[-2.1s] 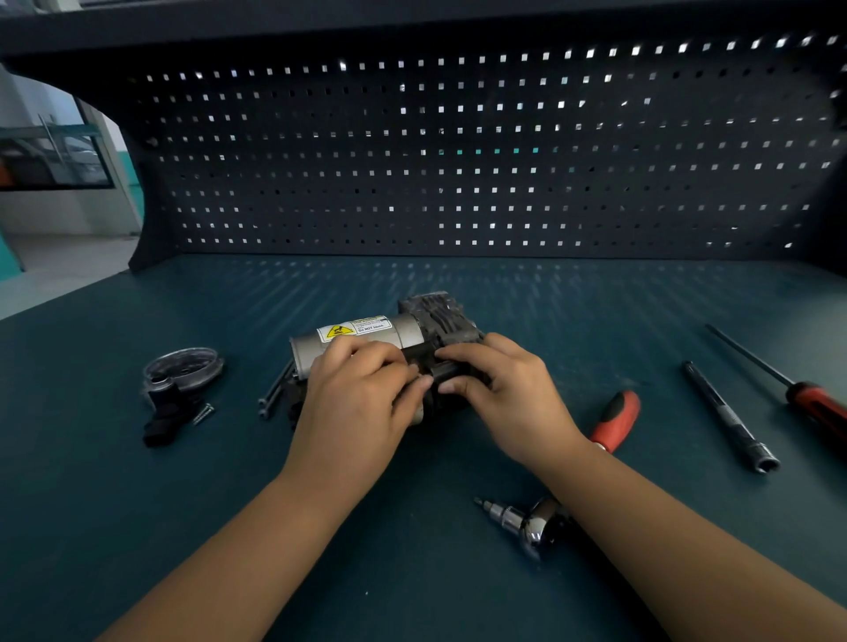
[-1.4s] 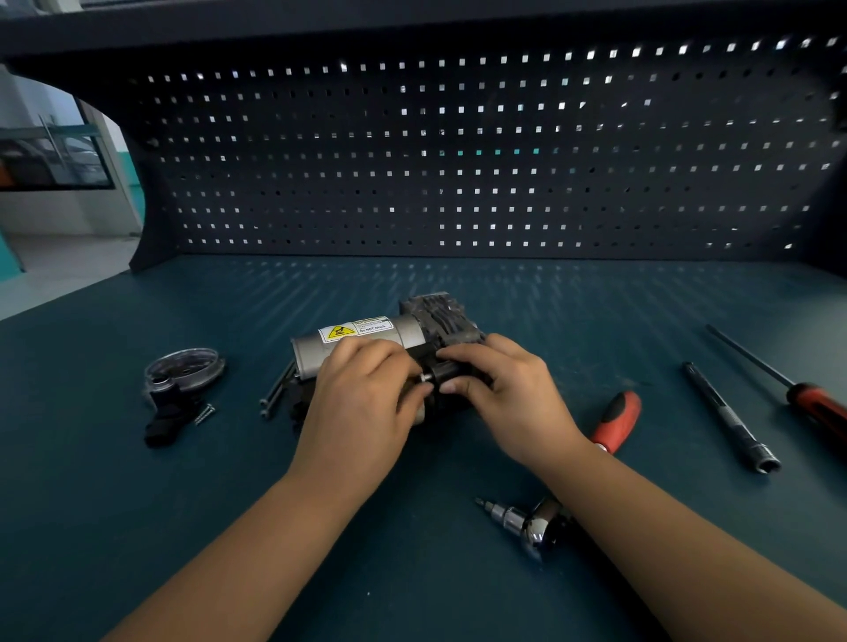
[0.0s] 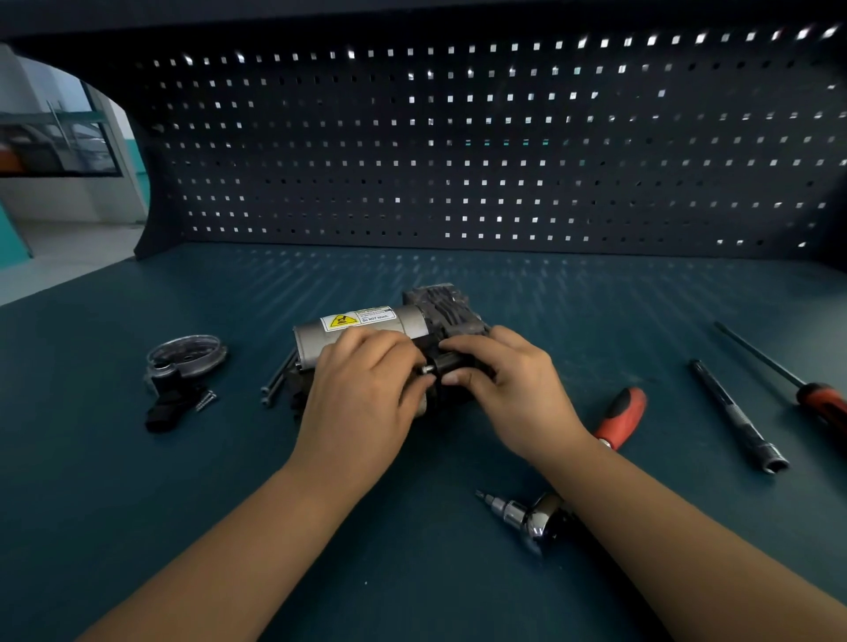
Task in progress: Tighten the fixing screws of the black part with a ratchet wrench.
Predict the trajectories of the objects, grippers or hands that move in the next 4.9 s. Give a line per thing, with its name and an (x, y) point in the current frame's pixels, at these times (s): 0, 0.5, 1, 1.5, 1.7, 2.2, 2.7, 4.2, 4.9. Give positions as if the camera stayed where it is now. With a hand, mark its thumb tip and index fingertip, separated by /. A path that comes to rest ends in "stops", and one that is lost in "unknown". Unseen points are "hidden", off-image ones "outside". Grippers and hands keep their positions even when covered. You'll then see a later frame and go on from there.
left hand: (426, 380)/(412, 369) (430, 364)/(413, 360) (428, 365)/(415, 366) (425, 360)/(414, 364) (425, 382)/(415, 353) (426, 373)/(416, 366) (437, 371)/(415, 354) (426, 370)/(417, 370) (426, 390)/(410, 365)

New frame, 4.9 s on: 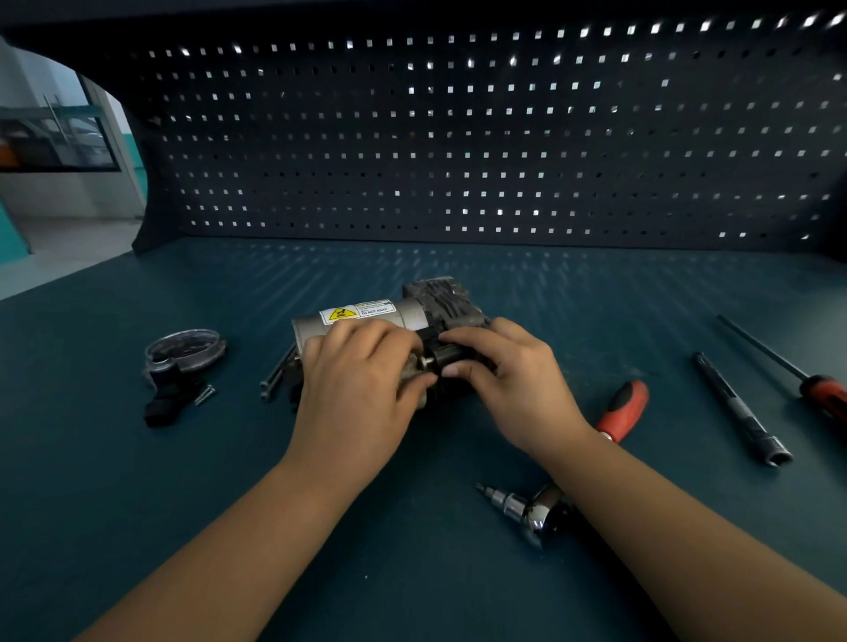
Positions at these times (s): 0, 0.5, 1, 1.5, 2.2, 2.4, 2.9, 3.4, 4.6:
air compressor with silver cylinder and black housing: (409, 324) (407, 326) (408, 323) (408, 326) (408, 327) (408, 327) (410, 327) (402, 342) (371, 351)
left hand: (426, 384)/(410, 359) (429, 357)/(413, 366) (426, 379)/(410, 357) (428, 359)/(409, 365) (424, 372)/(408, 366) (431, 356)/(414, 369) (433, 352)/(414, 364) (432, 384)/(384, 335) (371, 425)/(357, 350)
right hand: (446, 360)/(442, 329) (445, 361)/(442, 330) (446, 361)/(442, 328) (446, 360)/(442, 327) (446, 361)/(441, 328) (445, 360)/(440, 327) (445, 358)/(441, 326) (446, 359)/(442, 326) (411, 381)/(426, 351)

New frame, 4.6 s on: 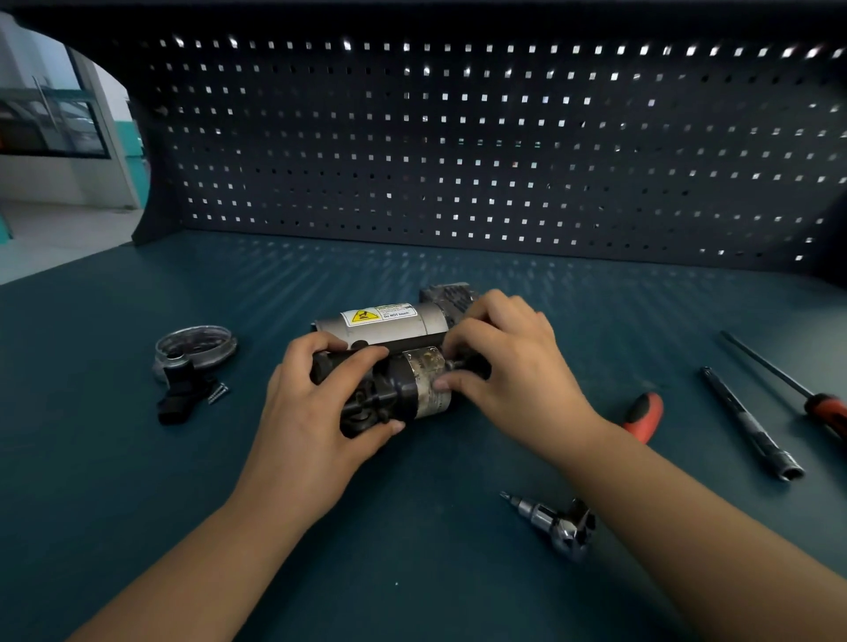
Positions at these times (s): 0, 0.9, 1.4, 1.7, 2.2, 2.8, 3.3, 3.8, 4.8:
air compressor with silver cylinder and black housing: (397, 355) (394, 356) (400, 354) (403, 358) (399, 358) (398, 358) (410, 360) (438, 355) (438, 348)
left hand: (395, 429)/(384, 353) (399, 429)/(384, 352) (400, 432)/(384, 350) (401, 435)/(387, 351) (397, 433)/(382, 353) (400, 430)/(383, 350) (401, 437)/(373, 360) (444, 396)/(427, 361) (445, 372)/(436, 370)
right hand: (436, 387)/(453, 357) (440, 375)/(450, 362) (447, 370)/(427, 359) (445, 374)/(434, 349) (449, 368)/(440, 362) (449, 369)/(449, 361) (496, 408)/(461, 312) (485, 404)/(459, 332) (485, 409)/(460, 328)

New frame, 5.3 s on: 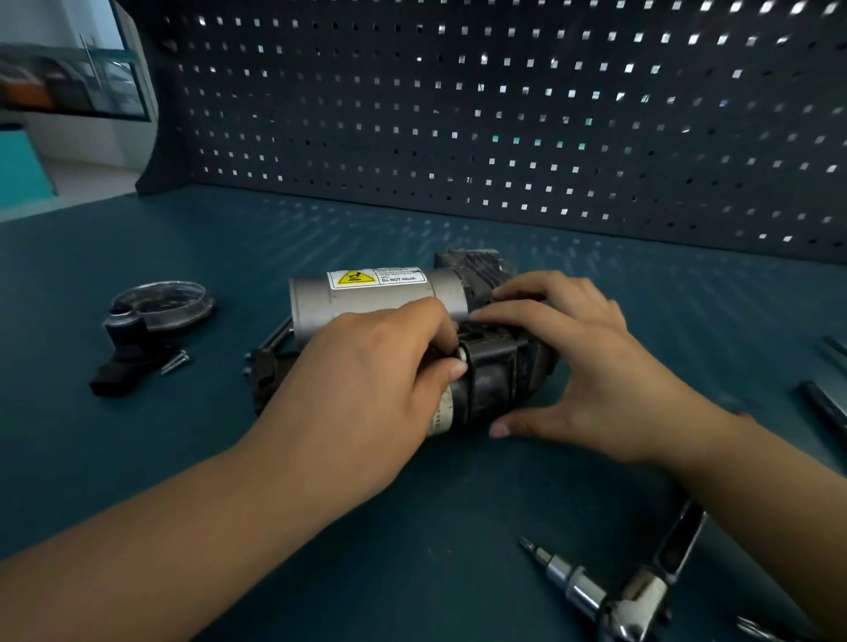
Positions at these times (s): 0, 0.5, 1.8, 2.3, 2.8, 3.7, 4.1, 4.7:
air compressor with silver cylinder and black housing: (461, 334) (465, 332) (443, 334) (470, 333) (470, 333) (472, 333) (462, 333) (472, 331)
left hand: (464, 357)/(456, 352) (463, 363)/(458, 360) (497, 372)/(457, 339) (468, 369)/(458, 366) (462, 371)/(453, 378) (492, 346)/(461, 371) (514, 357)/(455, 353) (500, 343)/(463, 366)
right hand: (482, 438)/(462, 320) (488, 441)/(469, 324) (488, 436)/(475, 321) (492, 427)/(478, 318) stops

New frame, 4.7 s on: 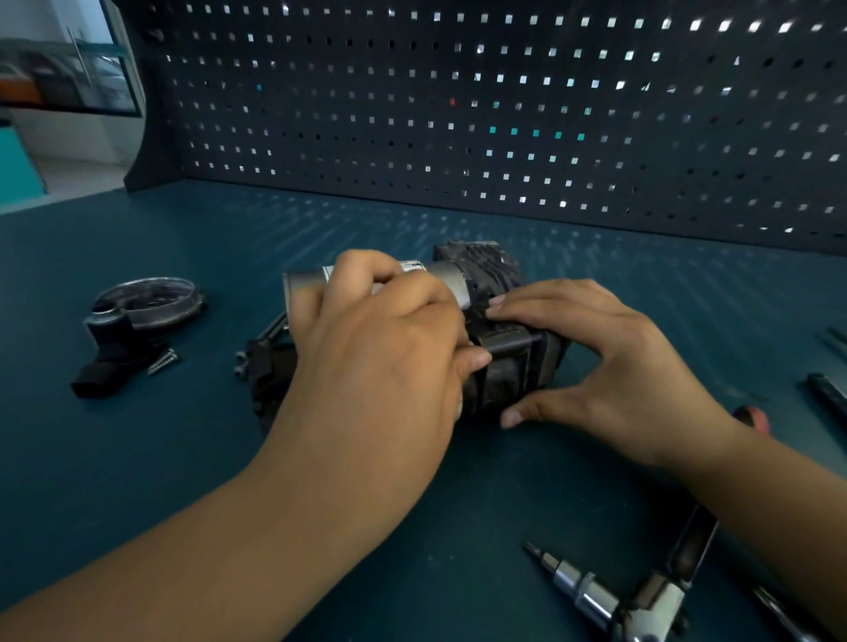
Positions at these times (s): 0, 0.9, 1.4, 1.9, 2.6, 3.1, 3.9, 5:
air compressor with silver cylinder and black housing: (472, 326) (414, 330) (406, 330) (380, 337) (374, 345) (373, 345) (372, 343) (383, 344)
red-handled ratchet wrench: (696, 537) (696, 537) (696, 537) (696, 537) (696, 537) (696, 537) (696, 537) (699, 491)
left hand: (502, 337)/(463, 362) (468, 417)/(402, 296) (373, 485)/(343, 324) (388, 470)/(338, 300) (390, 469)/(334, 311) (388, 471)/(333, 316) (388, 471)/(334, 320) (379, 452)/(306, 300)
right hand: (493, 424)/(483, 307) (493, 424)/(484, 308) (492, 414)/(478, 302) (463, 365)/(451, 348) (476, 357)/(459, 331) (472, 355)/(457, 329) (475, 353)/(470, 336) (717, 459)/(685, 440)

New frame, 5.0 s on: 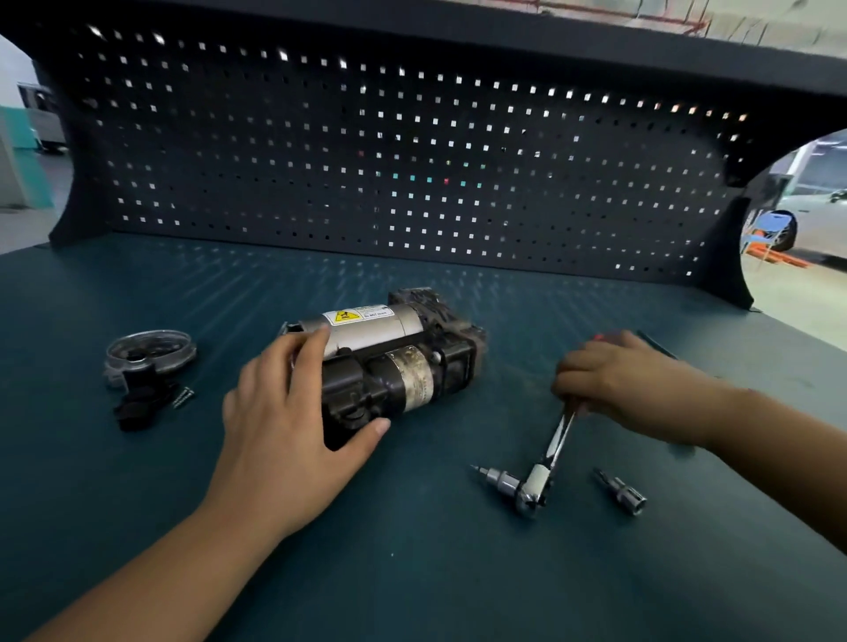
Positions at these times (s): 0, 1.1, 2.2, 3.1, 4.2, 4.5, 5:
air compressor with silver cylinder and black housing: (380, 360) (423, 360) (431, 348) (369, 379) (367, 389) (363, 385) (359, 378)
red-handled ratchet wrench: (562, 426) (485, 446) (479, 387) (434, 298) (510, 402) (422, 314) (523, 410)
left hand: (384, 426)/(326, 337) (408, 359)/(406, 373) (433, 369)/(403, 357) (439, 376)/(411, 363) (429, 380)/(407, 364) (425, 353)/(425, 352) (420, 364)/(411, 368)
right hand: (568, 406)/(553, 399) (507, 473)/(515, 474) (491, 382)/(543, 399) (428, 236)/(478, 168) (565, 391)/(611, 405) (402, 232)/(465, 229) (622, 414)/(630, 437)

